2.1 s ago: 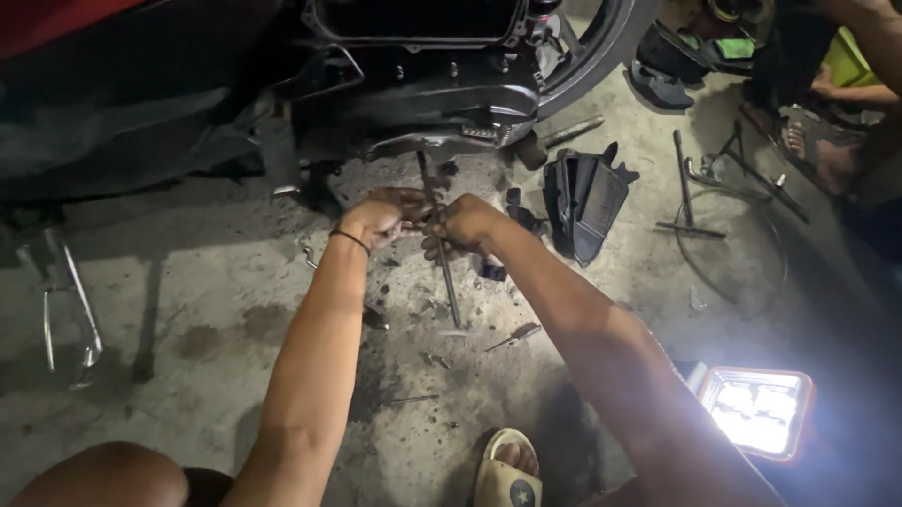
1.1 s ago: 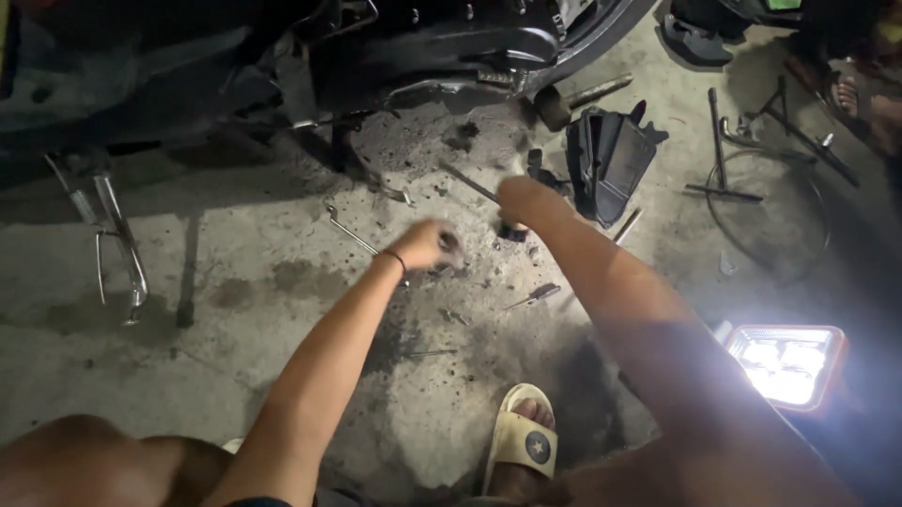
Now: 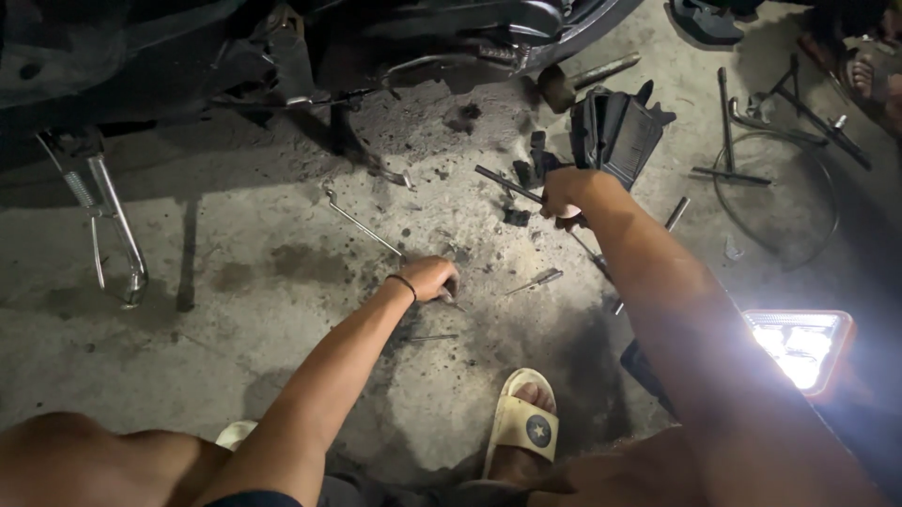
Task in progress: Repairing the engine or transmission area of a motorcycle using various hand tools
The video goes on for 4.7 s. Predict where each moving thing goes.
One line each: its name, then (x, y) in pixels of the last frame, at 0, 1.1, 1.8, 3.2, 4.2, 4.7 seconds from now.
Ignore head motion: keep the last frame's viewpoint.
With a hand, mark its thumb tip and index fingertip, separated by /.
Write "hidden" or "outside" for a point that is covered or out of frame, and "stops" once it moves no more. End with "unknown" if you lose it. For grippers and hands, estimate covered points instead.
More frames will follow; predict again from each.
T-handle socket wrench: (564, 215) (508, 208) (516, 191) (560, 202) (553, 227) (543, 218)
left hand: (451, 300)/(453, 293) (440, 226)/(441, 219) (424, 211)/(426, 206) (479, 214)/(486, 204) (483, 196)/(482, 194) (459, 190)/(460, 188)
right hand: (554, 213)/(558, 212) (492, 202)/(491, 201) (505, 171)/(505, 175) (541, 192)/(545, 189) (534, 217)/(539, 217) (521, 217)/(529, 208)

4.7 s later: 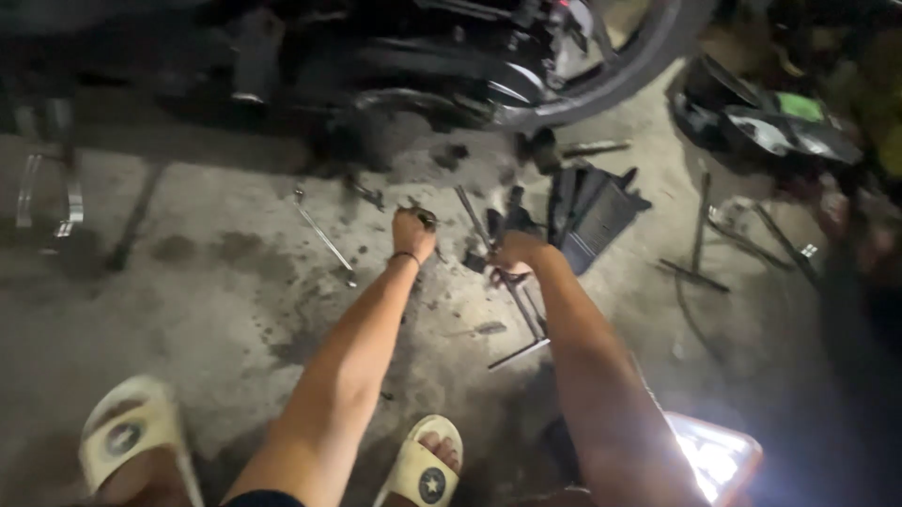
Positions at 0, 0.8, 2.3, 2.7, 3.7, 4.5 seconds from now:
T-handle socket wrench: (502, 268) (497, 260) (483, 244) (479, 245) (492, 255) (512, 267)
left hand: (431, 222)/(433, 220) (419, 202)/(428, 198) (469, 150)/(467, 153) (468, 148)/(459, 140) (476, 163)/(472, 150) (451, 186)/(457, 182)
right hand: (479, 262)/(491, 255) (479, 267)/(488, 264) (462, 235)/(474, 238) (451, 233)/(458, 237) (479, 237)/(490, 241) (493, 248)/(495, 267)

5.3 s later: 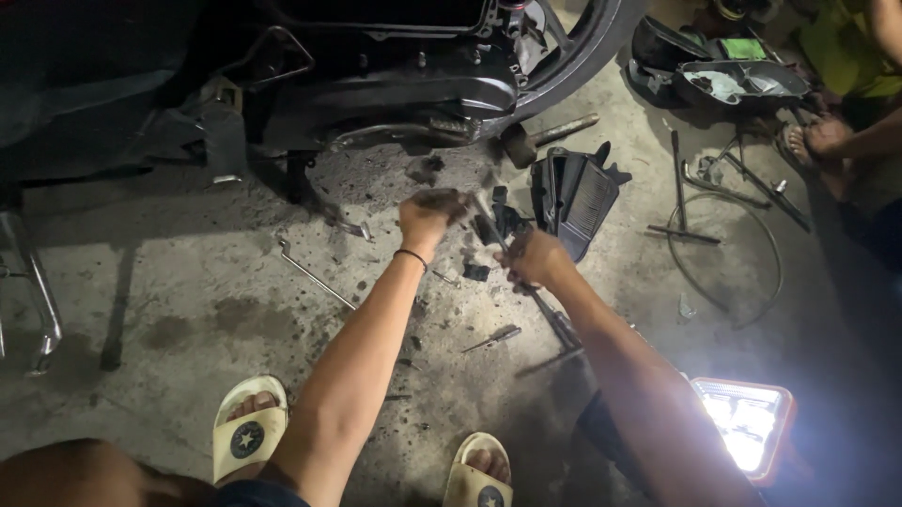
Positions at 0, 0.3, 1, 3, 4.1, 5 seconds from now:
T-handle socket wrench: (520, 273) (503, 263) (505, 265) (505, 265) (480, 243) (483, 245)
left hand: (467, 200)/(455, 194) (441, 184)/(438, 181) (441, 178)/(439, 172) (400, 136)/(411, 130) (416, 152)/(422, 142) (452, 151)/(434, 135)
right hand: (491, 266)/(499, 268) (478, 249)/(496, 249) (484, 248)/(493, 255) (489, 254)/(496, 264) (462, 222)/(471, 231) (466, 224)/(477, 228)

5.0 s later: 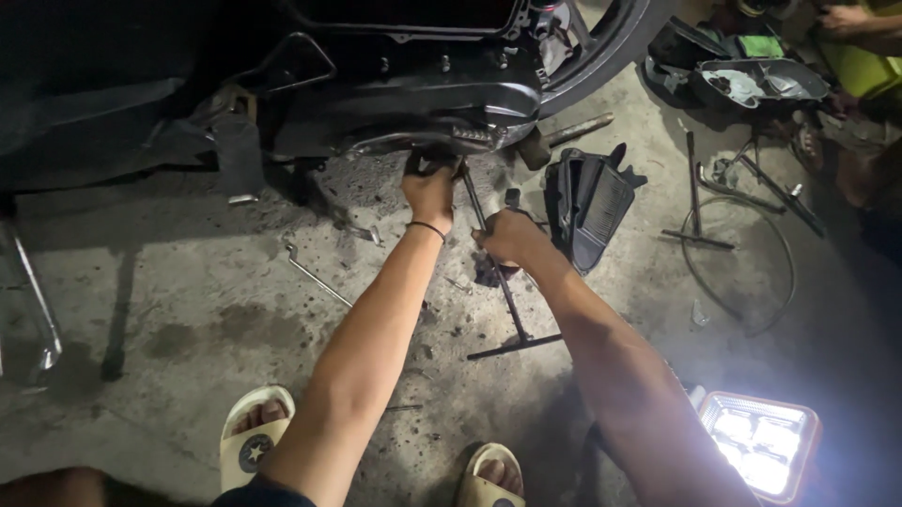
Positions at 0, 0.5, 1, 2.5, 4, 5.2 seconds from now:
T-handle socket wrench: (493, 255) (493, 254) (494, 256) (481, 252) (475, 278) (544, 299)
left hand: (463, 159)/(444, 141) (452, 154)/(454, 150) (452, 163)/(455, 160) (460, 177)/(460, 174) (463, 224)/(452, 207) (458, 203)/(460, 197)
right hand: (475, 233)/(486, 236) (478, 232)/(487, 234) (475, 231)/(486, 235) (461, 205)/(460, 219) (470, 275)/(468, 278) (539, 301)/(539, 303)

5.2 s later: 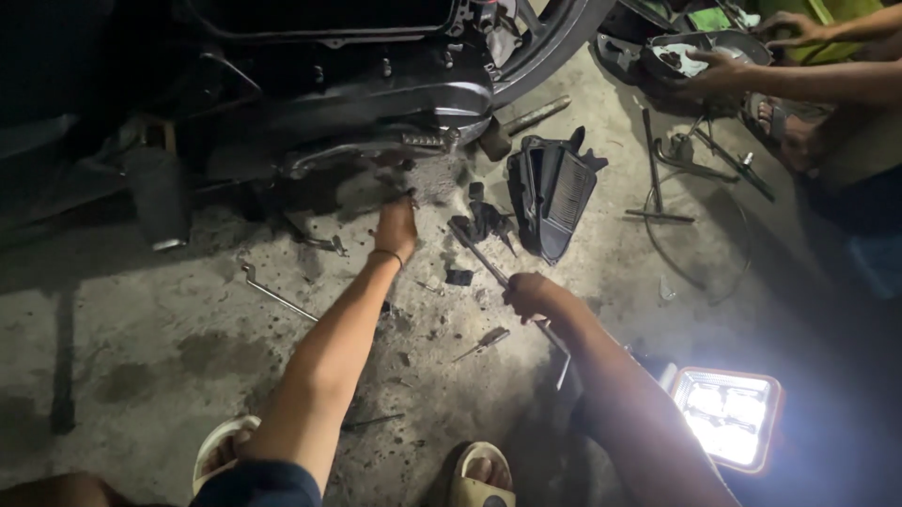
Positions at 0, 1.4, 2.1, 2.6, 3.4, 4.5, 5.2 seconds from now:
T-handle socket wrench: (514, 292) (482, 291) (449, 297) (466, 304) (459, 302) (422, 261) (413, 261)
small metal bolt: hidden hidden hidden (447, 212) (424, 226) hidden hidden
left hand: (418, 205)/(419, 198) (410, 264)/(406, 251) (416, 245)/(409, 223) (422, 200)/(414, 191) (396, 155)/(379, 148) (385, 173)/(395, 172) (380, 186)/(389, 185)
right hand: (510, 294)/(510, 295) (469, 294)/(492, 302) (419, 251)/(422, 229) (447, 229)/(456, 223) (425, 237)/(430, 238) (412, 186)/(421, 184) (426, 171)/(424, 174)

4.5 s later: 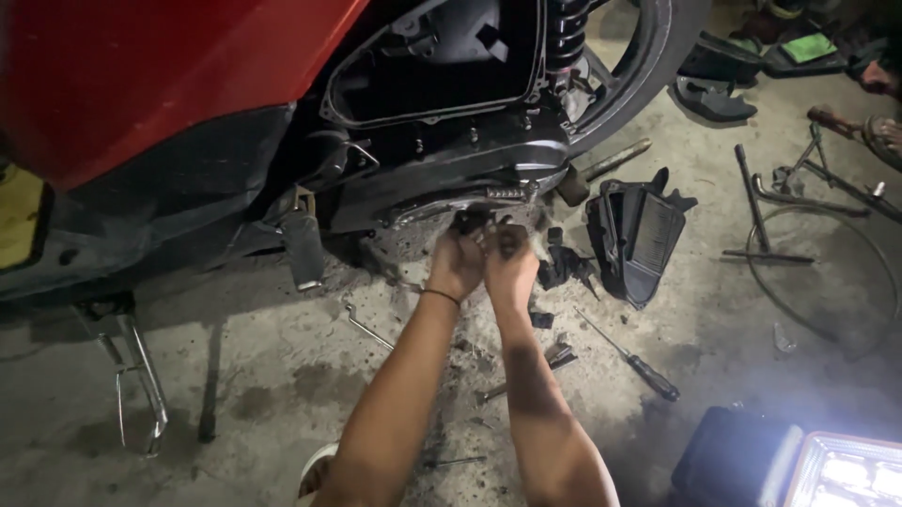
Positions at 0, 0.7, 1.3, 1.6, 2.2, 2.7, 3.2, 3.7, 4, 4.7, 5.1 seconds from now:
T-handle socket wrench: (502, 303) (494, 303) (500, 297) (497, 296) (490, 293) (495, 295) (511, 286) (517, 290) (515, 289) (519, 296) (520, 297)
left hand: (467, 222)/(476, 220) (463, 234)/(472, 232) (470, 212)/(480, 206) (467, 215)/(474, 211) (461, 215)/(464, 214) (475, 212)/(484, 209) (465, 207)/(472, 199) (493, 221)/(486, 209) (497, 216)/(484, 200) (494, 223)/(491, 217) (497, 218)/(486, 207)
right hand: (492, 233)/(500, 231) (505, 218)/(503, 221) (498, 215)/(501, 220) (484, 222)/(490, 232) (479, 212)/(483, 218) (490, 229)/(492, 231) (503, 273)/(505, 252) (500, 272)/(504, 253) (500, 267)/(503, 245) (504, 263)/(502, 251) (502, 282)/(519, 272)

